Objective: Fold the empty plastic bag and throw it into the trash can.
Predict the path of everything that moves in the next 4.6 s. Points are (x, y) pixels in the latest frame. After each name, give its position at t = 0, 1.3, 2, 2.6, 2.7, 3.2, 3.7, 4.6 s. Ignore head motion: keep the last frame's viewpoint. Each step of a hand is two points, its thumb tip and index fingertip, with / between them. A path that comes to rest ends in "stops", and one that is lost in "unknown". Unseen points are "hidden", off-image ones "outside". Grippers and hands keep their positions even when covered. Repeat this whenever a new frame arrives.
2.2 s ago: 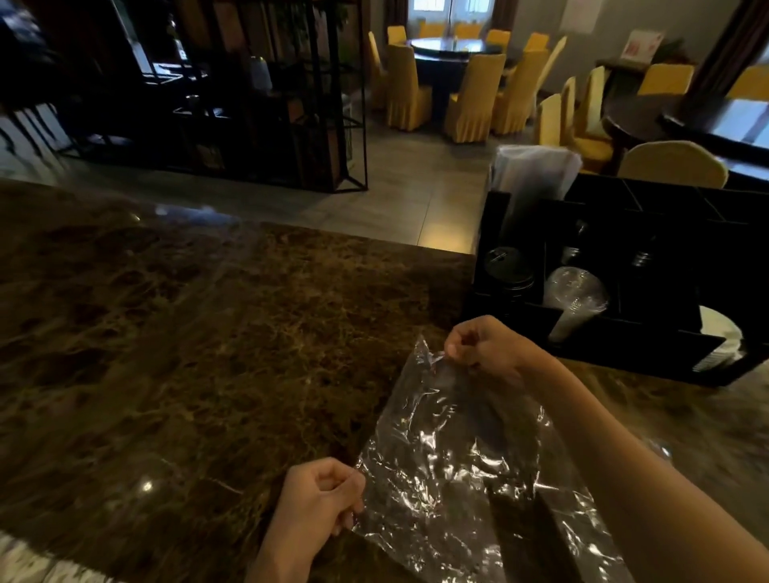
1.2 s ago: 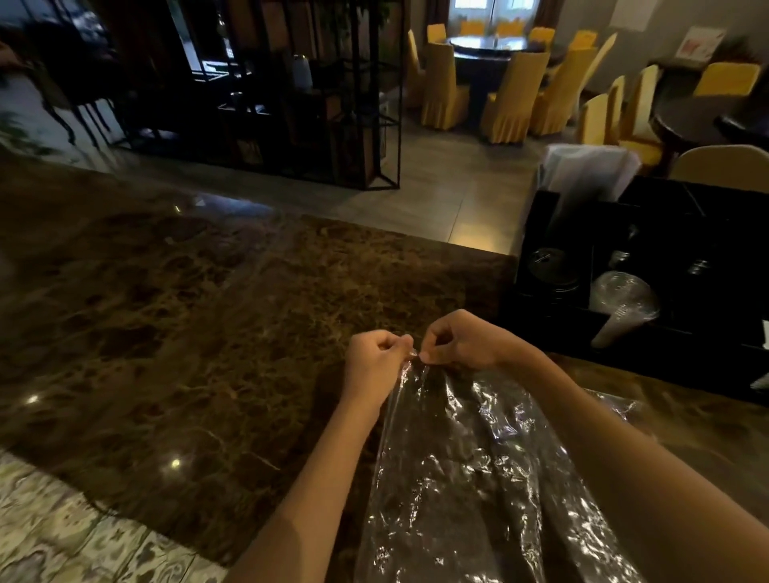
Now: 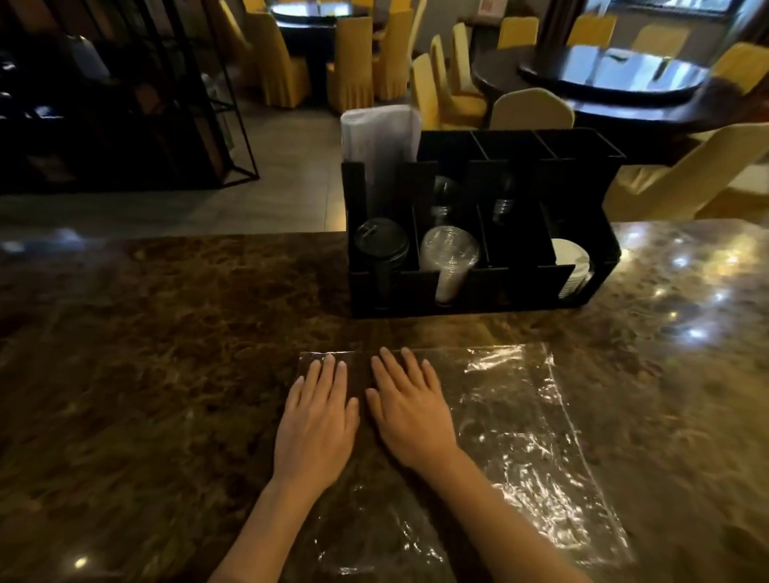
clear plastic bag: (457, 439) (457, 439) (437, 454) (420, 452) (415, 454) (369, 501) (299, 509) (335, 489)
left hand: (351, 398)/(336, 369) (334, 475)/(302, 481) (446, 509)/(413, 501) (443, 513)/(428, 473) (441, 509)/(427, 470) (351, 430)/(364, 421) (296, 439)/(300, 432) (297, 492)/(269, 456)
right hand: (372, 388)/(378, 357) (489, 460)/(493, 413) (567, 424)/(566, 431) (564, 420)/(564, 424) (560, 431)/(565, 433) (414, 370)/(424, 384) (318, 393)/(325, 415) (310, 399)/(306, 367)

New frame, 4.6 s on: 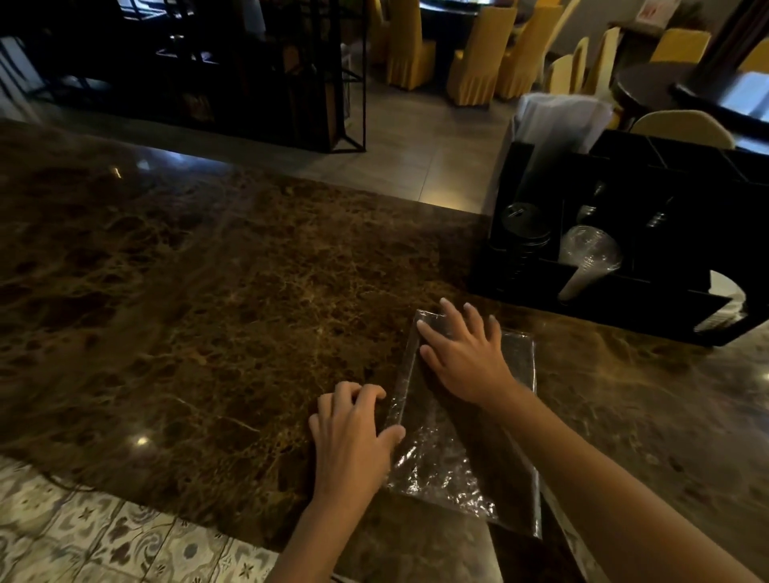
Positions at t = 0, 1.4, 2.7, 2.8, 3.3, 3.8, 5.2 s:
clear plastic bag: (466, 421) (468, 407) (460, 450) stops
left hand: (402, 422)/(385, 384) (418, 362)/(415, 357) (400, 397)/(408, 383) (400, 395)/(410, 386) (428, 437)/(452, 397) (455, 437)/(458, 388) (405, 382)/(406, 383)
right hand: (424, 349)/(422, 322) (540, 349)/(542, 361) (524, 424)/(525, 404) (523, 427)/(522, 407) (519, 447)/(514, 423) (471, 459)/(482, 390) (521, 415)/(525, 387)

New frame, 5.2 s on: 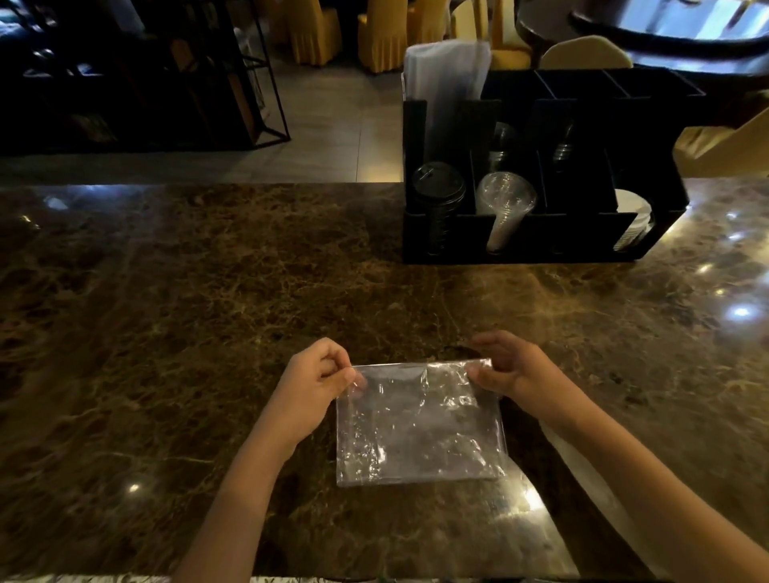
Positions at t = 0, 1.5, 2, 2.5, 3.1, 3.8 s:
clear plastic bag: (421, 421) outside outside outside outside outside
left hand: (350, 371)/(350, 371) outside outside outside outside outside
right hand: (468, 372)/(469, 344) outside outside outside outside outside

